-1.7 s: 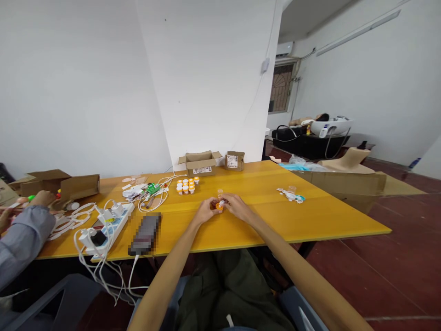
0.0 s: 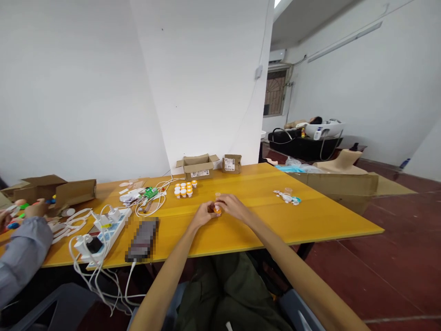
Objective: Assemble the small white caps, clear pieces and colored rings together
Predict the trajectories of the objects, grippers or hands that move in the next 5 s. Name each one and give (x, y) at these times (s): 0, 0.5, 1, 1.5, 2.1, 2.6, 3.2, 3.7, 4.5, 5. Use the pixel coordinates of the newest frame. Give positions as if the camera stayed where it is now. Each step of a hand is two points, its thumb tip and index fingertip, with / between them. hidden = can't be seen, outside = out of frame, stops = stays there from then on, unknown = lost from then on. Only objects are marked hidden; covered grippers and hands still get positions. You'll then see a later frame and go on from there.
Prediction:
clear plastic cap: (218, 194) (218, 193) (221, 198) (218, 202) (218, 205) hidden hidden hidden hidden hidden
right hand: (216, 203)/(214, 206) (217, 199)/(211, 192) (220, 198)/(217, 196) (218, 202)/(212, 202) (220, 207)/(214, 208) (220, 207)/(216, 209) (217, 207)/(218, 206) stops

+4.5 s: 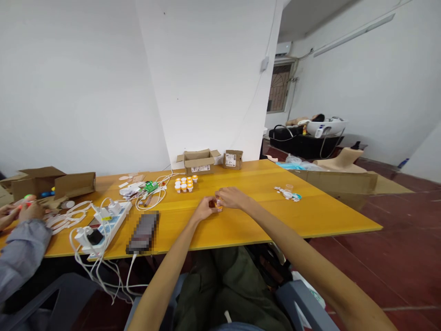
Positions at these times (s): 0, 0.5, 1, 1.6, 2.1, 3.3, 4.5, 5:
right hand: (218, 202)/(217, 200) (217, 202)/(217, 200) (216, 202)/(217, 199) (214, 203)/(219, 201) (213, 203)/(220, 200) (216, 202)/(217, 199) (218, 202)/(218, 200) (224, 209)/(222, 206)

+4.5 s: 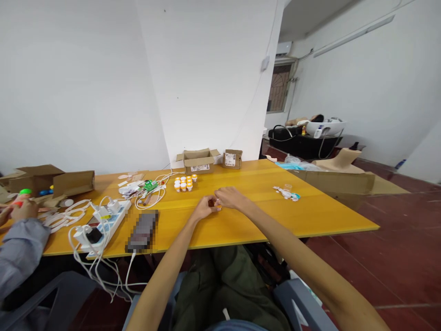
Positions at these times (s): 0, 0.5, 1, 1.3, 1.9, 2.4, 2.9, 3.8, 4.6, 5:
left hand: (222, 210)/(218, 205) (221, 206)/(217, 200) (219, 200)/(217, 199) stops
right hand: (217, 201)/(217, 200) (223, 209)/(222, 205) (215, 208)/(215, 204) (213, 205)/(213, 203) stops

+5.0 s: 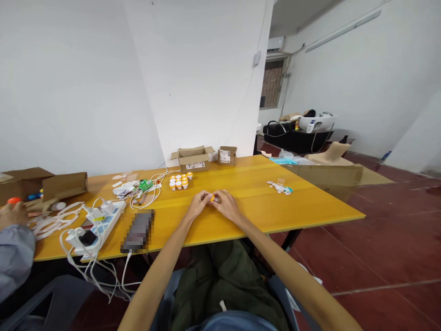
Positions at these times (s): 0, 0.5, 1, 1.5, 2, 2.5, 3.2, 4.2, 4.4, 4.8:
orange and white round toy piece: (212, 198) (213, 198) (212, 198) (213, 198) (214, 198) (211, 195) (197, 181) (185, 184) stops
left hand: (213, 195)/(213, 198) (213, 195)/(212, 199) (213, 195)/(212, 199) (213, 195)/(212, 199) (214, 195)/(211, 200) (213, 193)/(211, 197) (193, 188)/(195, 195) stops
right hand: (209, 201)/(210, 199) (209, 201)/(209, 200) (210, 200)/(211, 200) (208, 202)/(209, 201) (211, 201)/(212, 200) (210, 199)/(209, 197) (194, 188)/(195, 185) (192, 187)/(188, 184) (206, 199)/(203, 195) (265, 177)/(272, 170)

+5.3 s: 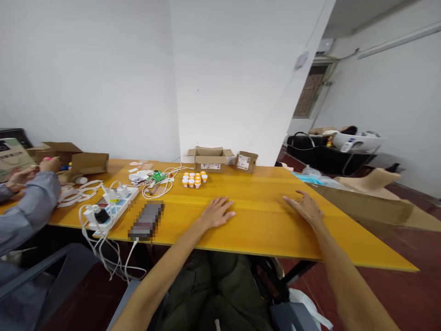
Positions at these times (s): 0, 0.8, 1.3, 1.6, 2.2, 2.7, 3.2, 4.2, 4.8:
bunch of small white parts: hidden (287, 199) (284, 198) (280, 196) (276, 196) (271, 197) (244, 198) (222, 205) (220, 206)
left hand: (232, 214)/(232, 203) (218, 201)/(220, 197) (215, 201)/(216, 196) (215, 201)/(216, 197) (215, 201)/(217, 196) (214, 201)/(216, 196) (214, 200)/(217, 196) (214, 201)/(218, 203) (218, 208)/(223, 207)
right hand: (280, 195)/(292, 192) (279, 200)/(278, 199) (277, 199)/(277, 197) (274, 198)/(274, 198) (272, 197)/(272, 197) (265, 198)/(264, 198) (237, 201)/(237, 200) (216, 200)/(216, 196) (224, 194)/(225, 192)

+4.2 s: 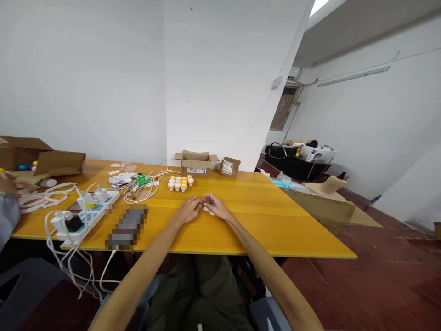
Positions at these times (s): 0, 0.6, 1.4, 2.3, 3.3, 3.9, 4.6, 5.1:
white round cap: hidden (213, 211) (213, 211) (213, 211) (202, 198) (202, 199) (208, 212) (208, 212)
left hand: (200, 205)/(203, 207) (204, 212)/(208, 211) (202, 211)/(205, 213) (205, 213)/(212, 214) (201, 202)/(202, 203) (200, 202)/(202, 202) (207, 215)/(209, 216) (207, 216)/(209, 212)
right hand: (201, 204)/(202, 200) (210, 198)/(211, 196) (218, 206)/(217, 208) (216, 215)/(214, 211) (213, 213)/(211, 214) (219, 205)/(219, 207) (218, 205)/(215, 205) (211, 204)/(208, 205)

